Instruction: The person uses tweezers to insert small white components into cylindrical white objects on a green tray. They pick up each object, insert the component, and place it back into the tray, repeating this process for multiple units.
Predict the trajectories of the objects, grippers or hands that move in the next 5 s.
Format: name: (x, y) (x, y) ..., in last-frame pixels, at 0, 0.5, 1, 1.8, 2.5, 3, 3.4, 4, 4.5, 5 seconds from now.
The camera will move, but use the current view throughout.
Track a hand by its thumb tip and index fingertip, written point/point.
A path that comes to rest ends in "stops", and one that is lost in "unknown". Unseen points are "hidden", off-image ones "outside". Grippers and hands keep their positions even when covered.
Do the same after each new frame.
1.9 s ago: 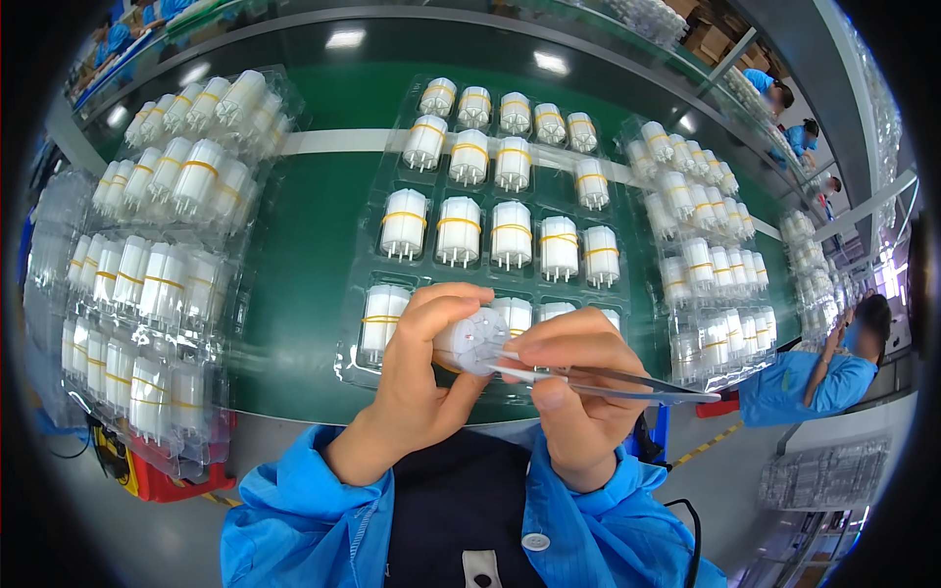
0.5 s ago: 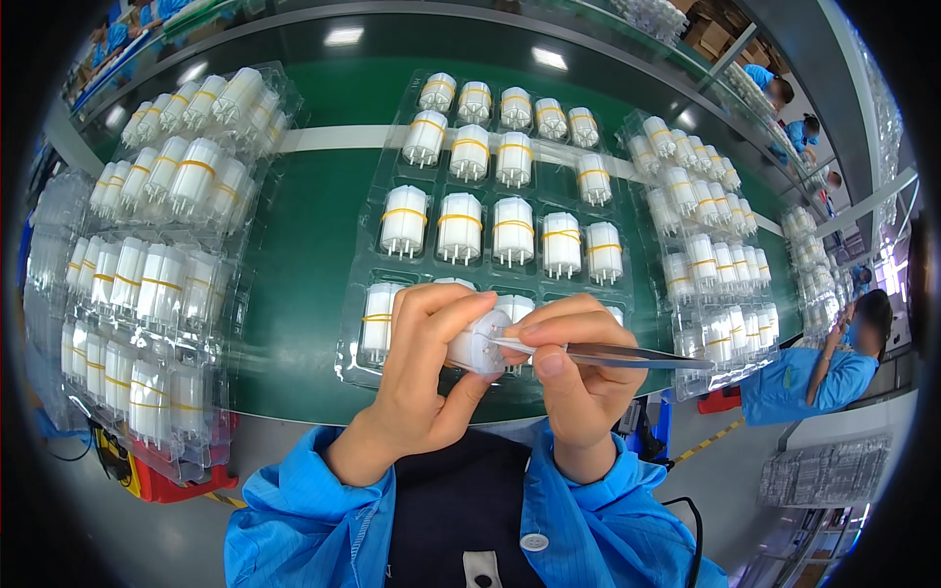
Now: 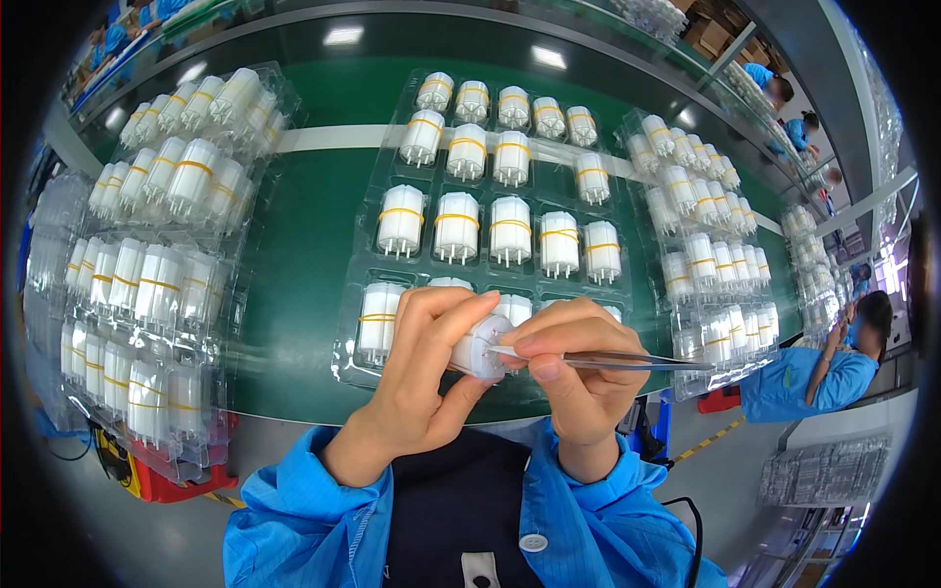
left hand: (486, 375)/(491, 299) (485, 371)/(494, 299) (489, 378)/(488, 297) (491, 387)/(493, 306) (489, 387)/(494, 311) (484, 363)/(466, 289) (470, 358)/(476, 293) (467, 356)/(481, 293) stops
right hand: (521, 360)/(521, 344) (509, 365)/(508, 346) (520, 364)/(521, 342) (524, 357)/(525, 339) (522, 356)/(517, 341) (519, 380)/(521, 343) (517, 359)/(520, 333) stops

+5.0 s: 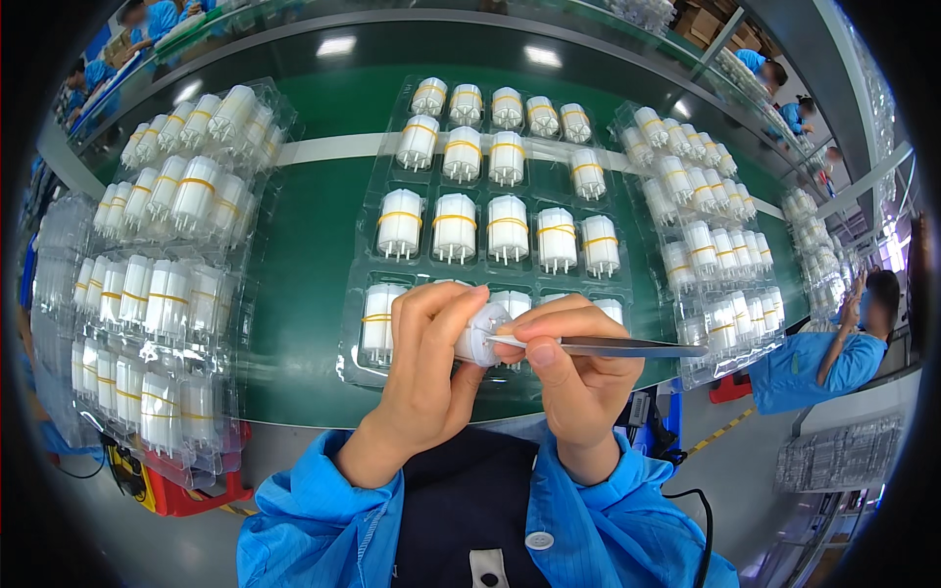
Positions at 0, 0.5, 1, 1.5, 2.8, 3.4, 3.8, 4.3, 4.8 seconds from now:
metal tweezers with white tips: (597, 347) (604, 359) (610, 349) (614, 350) (610, 346) (611, 347) (617, 344) (600, 364) (596, 369)
white cylinder with yellow band: (479, 334) (481, 338) (482, 356) (482, 357) (484, 361) (482, 362) (485, 362) (475, 347) (477, 349)
left hand: (477, 355)/(484, 290) (478, 365)/(488, 293) (494, 390)/(490, 302) (495, 392)/(490, 306) (493, 395)/(494, 309) (494, 398)/(491, 314) (492, 393)/(494, 315) (482, 374)/(481, 302) (484, 376)/(485, 307)
right hand: (520, 348)/(520, 330) (513, 354)/(511, 335) (526, 362)/(524, 337) (534, 366)/(532, 344) (529, 360)/(528, 336) (527, 356)/(527, 340) (522, 348)/(519, 334) (522, 369)/(520, 347) (506, 361)/(505, 344)

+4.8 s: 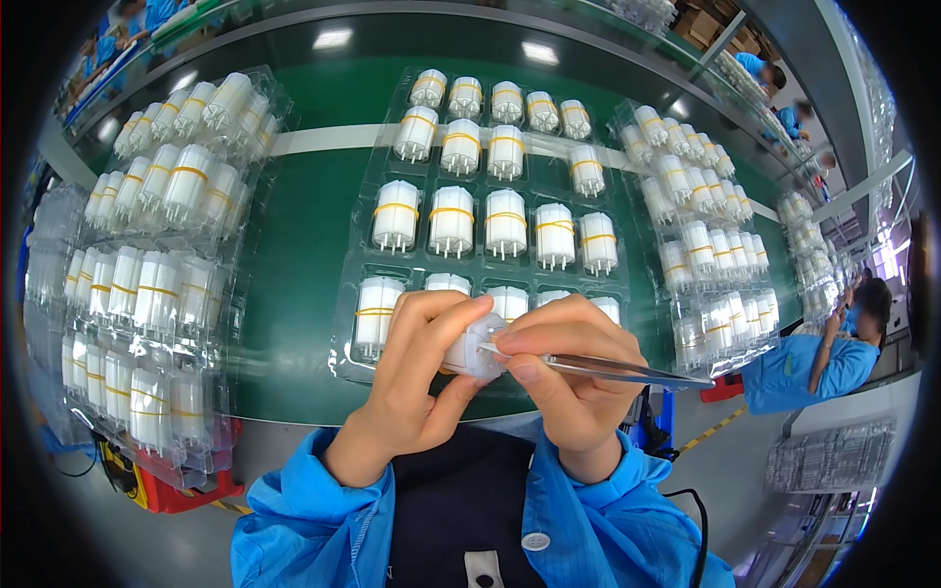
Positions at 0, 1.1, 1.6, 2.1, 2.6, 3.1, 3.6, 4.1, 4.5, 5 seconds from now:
metal tweezers with white tips: (597, 367) (593, 365) (592, 362) (593, 368) (592, 361) (590, 356) (600, 345) (629, 347) (601, 345) (582, 355)
white cylinder with yellow band: (473, 345) (464, 345) (465, 343) (469, 341) (467, 338) (469, 347) (470, 349) (469, 349) (463, 339) (455, 340)
left hand: (480, 374)/(483, 302) (465, 356)/(469, 292) (466, 346)/(467, 287) (463, 355)/(472, 282) (465, 353)/(474, 286) (473, 367)/(473, 285) (470, 365)/(477, 290) (468, 363)/(473, 307) (473, 355)/(466, 289) (459, 352)/(457, 297)
right hand: (505, 359)/(504, 342) (516, 363)/(518, 341) (511, 361)/(514, 339) (508, 366)/(511, 345) (497, 360)/(496, 338) (506, 363)/(507, 335) (511, 349)/(515, 329) (573, 378)/(559, 333) (536, 351)/(536, 314) (502, 354)/(504, 332)

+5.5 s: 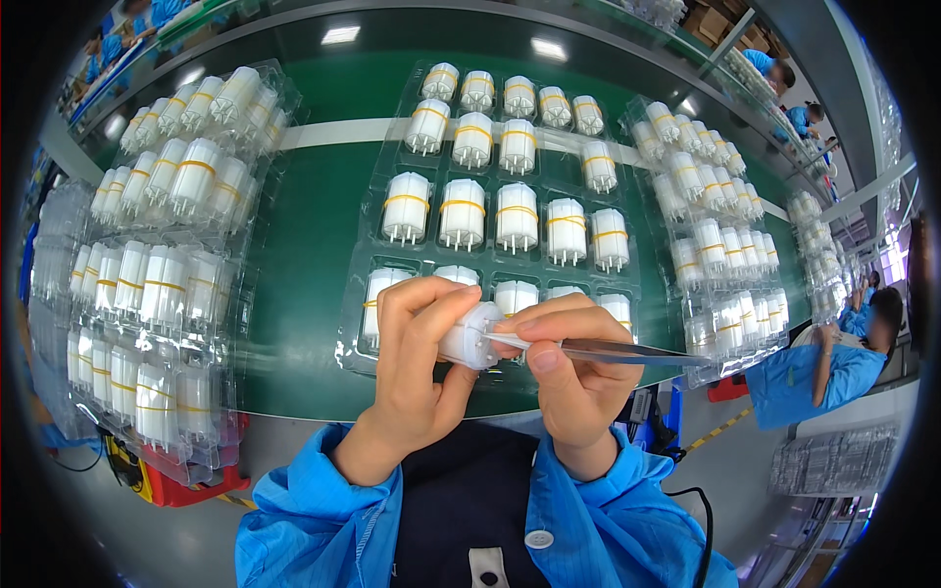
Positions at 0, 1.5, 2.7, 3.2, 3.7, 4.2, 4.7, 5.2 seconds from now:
left hand: (473, 346)/(472, 291) (482, 368)/(481, 297) (478, 357)/(474, 288) (464, 350)/(467, 300) stops
right hand: (520, 351)/(523, 330) (517, 350)/(521, 330) (540, 369)/(552, 324) (513, 356)/(516, 334) (511, 364)/(517, 340) (521, 357)/(521, 339) (510, 366)/(513, 345) (512, 360)/(514, 338)

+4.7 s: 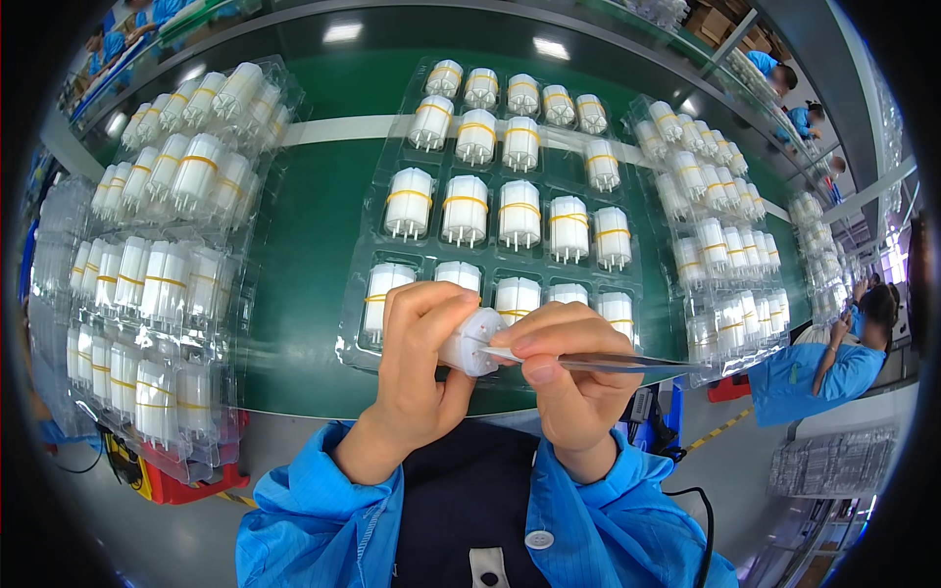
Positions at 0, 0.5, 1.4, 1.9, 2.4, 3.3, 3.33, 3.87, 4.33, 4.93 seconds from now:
metal tweezers with white tips: (595, 362) (598, 357) (650, 332) (715, 332) (690, 341) (655, 372) (656, 370) (705, 354) (616, 346) (607, 339)
white cylinder with yellow band: (472, 341) (474, 339) (481, 341) (482, 337) (582, 118) (567, 156) stops
white cylinder with yellow band: (603, 165) (603, 165) (603, 165) (603, 165) (603, 165) (664, 194) (672, 193) (507, 306) (487, 318) (483, 316)
left hand: (459, 348)/(474, 295) (466, 348)/(477, 296) (493, 353)/(482, 294) (500, 356)/(491, 290) (575, 139)/(599, 90) (637, 224)/(667, 175) (642, 225)/(668, 169) (503, 329)/(507, 256) (496, 330)/(498, 267) (490, 332)/(494, 270)
right hand: (514, 363)/(517, 342) (516, 356)/(519, 335) (607, 328)/(596, 307) (692, 315)/(683, 292) (655, 320)/(658, 310) (606, 346)/(621, 330) (608, 346)/(622, 329) (666, 357)/(669, 312) (530, 349)/(537, 317) (525, 340)/(530, 316)

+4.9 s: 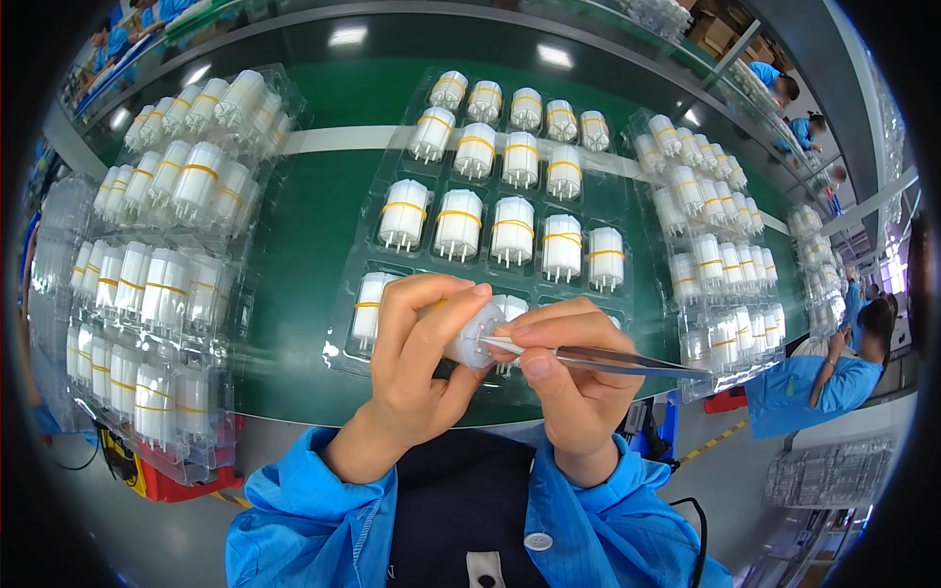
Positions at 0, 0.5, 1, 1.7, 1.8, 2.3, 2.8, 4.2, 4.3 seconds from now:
metal tweezers with white tips: (595, 359) (594, 358) (592, 374) (610, 363) (609, 357) (606, 375) (612, 355) (592, 363) (592, 363)
white cylinder with yellow band: (473, 334) (474, 333) (475, 334) (483, 358) (483, 360) (478, 354) (473, 340) stops
left hand: (482, 346)/(486, 288) (481, 348)/(488, 287) (489, 351)/(494, 291) (509, 399)/(504, 314) (509, 398)/(503, 315) (505, 382)/(499, 314) (481, 358)/(483, 289) (468, 349)/(488, 279) (468, 350)/(488, 278)
right hand: (515, 357)/(520, 334) (515, 358)/(518, 337) (498, 364)/(502, 345) (525, 367)/(527, 346) (525, 361)/(527, 344) (519, 363)/(519, 346) (530, 359)/(534, 329) (506, 359)/(509, 341) (506, 359)/(509, 340)

